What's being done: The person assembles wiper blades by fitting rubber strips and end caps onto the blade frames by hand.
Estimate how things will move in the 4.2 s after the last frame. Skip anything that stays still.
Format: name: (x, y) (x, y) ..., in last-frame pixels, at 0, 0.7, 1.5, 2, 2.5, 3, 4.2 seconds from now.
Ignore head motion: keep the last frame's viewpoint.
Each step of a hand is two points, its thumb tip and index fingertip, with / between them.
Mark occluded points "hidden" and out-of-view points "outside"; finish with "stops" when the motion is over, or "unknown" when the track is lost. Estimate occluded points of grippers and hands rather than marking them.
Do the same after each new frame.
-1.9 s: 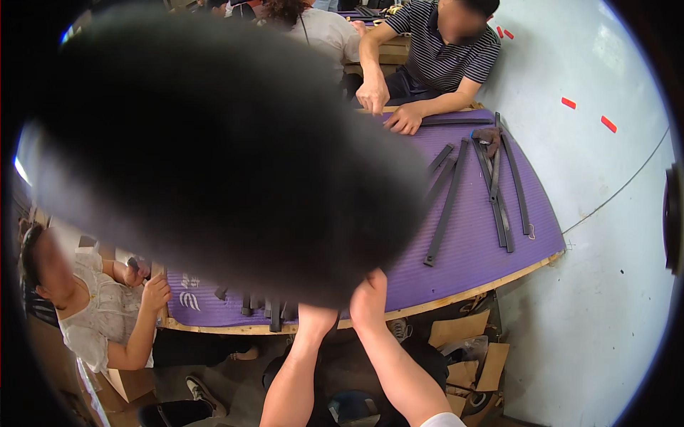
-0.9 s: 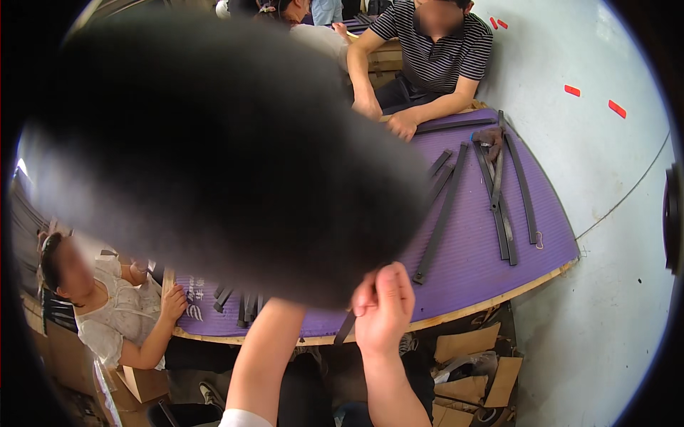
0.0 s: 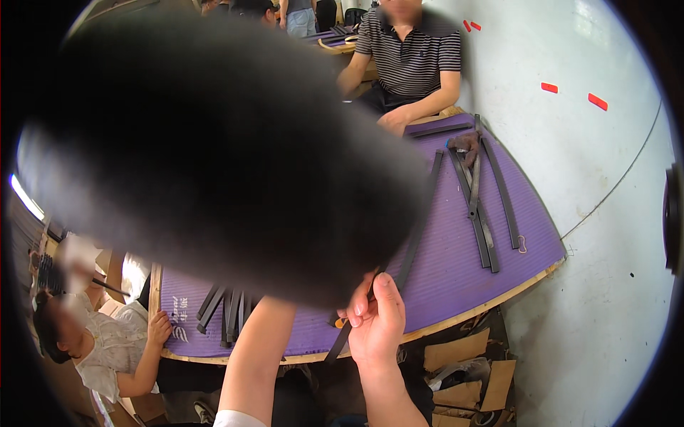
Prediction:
black rubber strip with yellow backing: (348, 326) (345, 340) (277, 377) (236, 394) (255, 366) (240, 373) hidden
left hand: (331, 226)/(335, 223) (314, 313)/(315, 306) (257, 351)/(256, 319) (307, 305)/(299, 294) (324, 309)/(320, 293) (330, 306)/(319, 283) (226, 263)/(234, 220)
right hand: (386, 278)/(364, 277) (353, 301)/(351, 292) (272, 362)/(272, 349) (235, 404)/(225, 388) (247, 377)/(240, 357) (234, 384)/(225, 363) (412, 425)/(414, 416)

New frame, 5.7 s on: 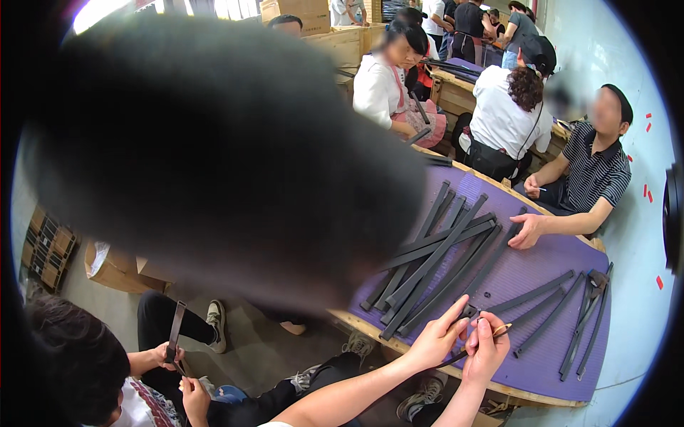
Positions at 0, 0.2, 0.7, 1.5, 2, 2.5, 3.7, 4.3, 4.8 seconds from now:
black wiper blade frame: (440, 352) (438, 348) (433, 357) (435, 353) (436, 353) (437, 351) (426, 362) (434, 361) (432, 362)
left hand: (465, 322)/(465, 296) (476, 310)/(478, 304) (481, 308)/(479, 302) (465, 309)/(460, 300) (465, 304)/(463, 299) (467, 304)/(467, 299) (447, 307)/(447, 303) (473, 306)/(472, 301) (471, 304)/(465, 299)
right hand: (485, 322)/(485, 314) (494, 313)/(492, 308) (486, 306)/(483, 303) (487, 313)/(483, 304) (491, 314)/(484, 305) (489, 318)/(482, 311) (490, 315)/(479, 317) (485, 317)/(477, 316) (480, 315)/(472, 321)

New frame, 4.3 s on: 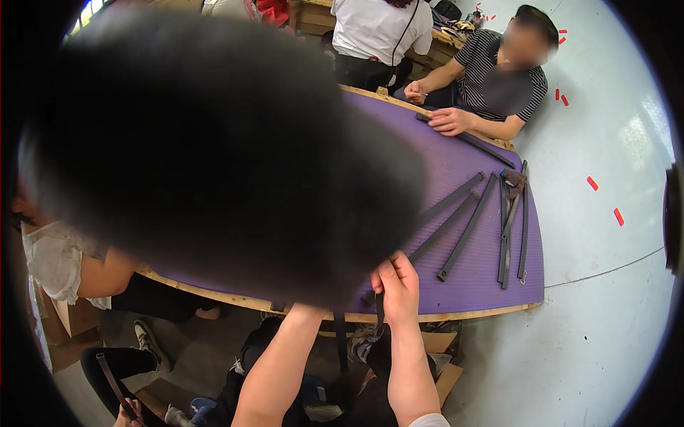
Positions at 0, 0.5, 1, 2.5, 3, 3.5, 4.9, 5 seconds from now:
black wiper blade frame: (341, 326) (339, 329) (344, 328) (335, 335) (335, 339) (341, 337) (343, 319) (344, 319)
left hand: (364, 249)/(361, 242) (360, 248)/(351, 241) (371, 249)/(362, 242) (363, 247)/(356, 240) (368, 249)/(362, 238) (381, 257)/(370, 238) (358, 253)/(338, 234) (359, 256)/(340, 236)
right hand: (384, 258)/(374, 259) (376, 258)/(370, 265) (383, 254)/(377, 261) (378, 252)/(371, 255) (395, 252)/(380, 259) (399, 257)/(403, 250) (372, 263)/(382, 247) (372, 263)/(382, 249)

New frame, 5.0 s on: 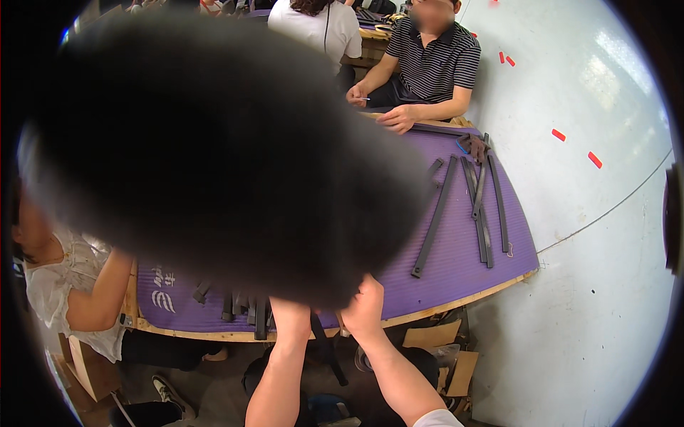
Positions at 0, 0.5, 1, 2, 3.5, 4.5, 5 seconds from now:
black wiper blade frame: (321, 334) (321, 338) (308, 309) (312, 307) (318, 318) (319, 331) (323, 334)
black rubber strip with yellow backing: (343, 326) (334, 320) (333, 311) stops
left hand: (318, 272)/(300, 258) (324, 276)/(306, 258) (326, 277)/(309, 259) (326, 274)/(309, 257) (332, 277)/(318, 262) stops
right hand: (330, 277)/(336, 262) (335, 272)/(339, 261) (335, 277)/(337, 267) (338, 272)/(341, 264) (344, 265)/(346, 261) (369, 258)/(366, 256) (355, 266)/(354, 259)

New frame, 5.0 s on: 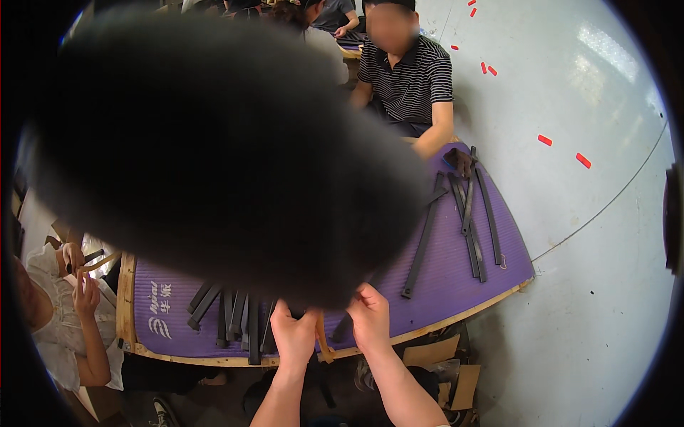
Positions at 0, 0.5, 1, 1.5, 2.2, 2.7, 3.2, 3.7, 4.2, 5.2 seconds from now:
black wiper blade frame: (314, 359) (314, 363) (315, 363) (316, 360) (323, 367) (314, 376) stops
right hand: (342, 292)/(341, 285) (337, 296)/(337, 288) (333, 300)/(333, 296) (331, 305)/(332, 300) (343, 296)/(345, 291) (341, 294)/(340, 287) (335, 295)/(334, 289) stops

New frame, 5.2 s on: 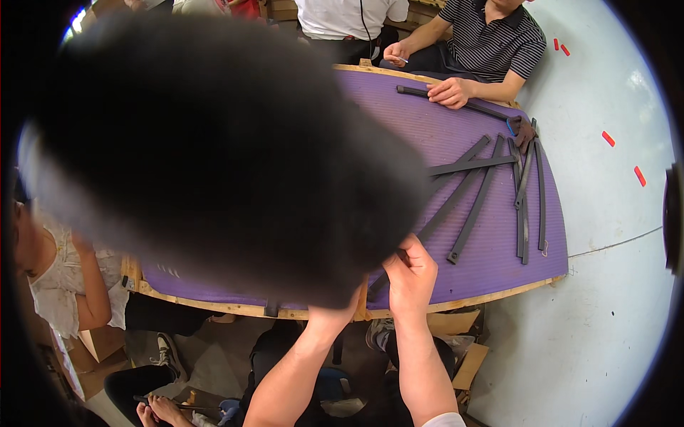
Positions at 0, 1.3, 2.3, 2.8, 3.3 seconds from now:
black wiper blade frame: (339, 342) (347, 320) (318, 339) (319, 335) (321, 331)
black rubber strip with yellow backing: (362, 299) (364, 305) (395, 340) (389, 309) (387, 304)
left hand: (363, 258)/(352, 242) (362, 274)/(338, 227) (296, 270)/(294, 233) (314, 252)/(316, 214) (340, 271)/(339, 232)
right hand: (380, 246)/(382, 239) (383, 270)/(358, 260) (438, 294)/(421, 294) (434, 267)/(420, 268) (394, 270)/(396, 263)

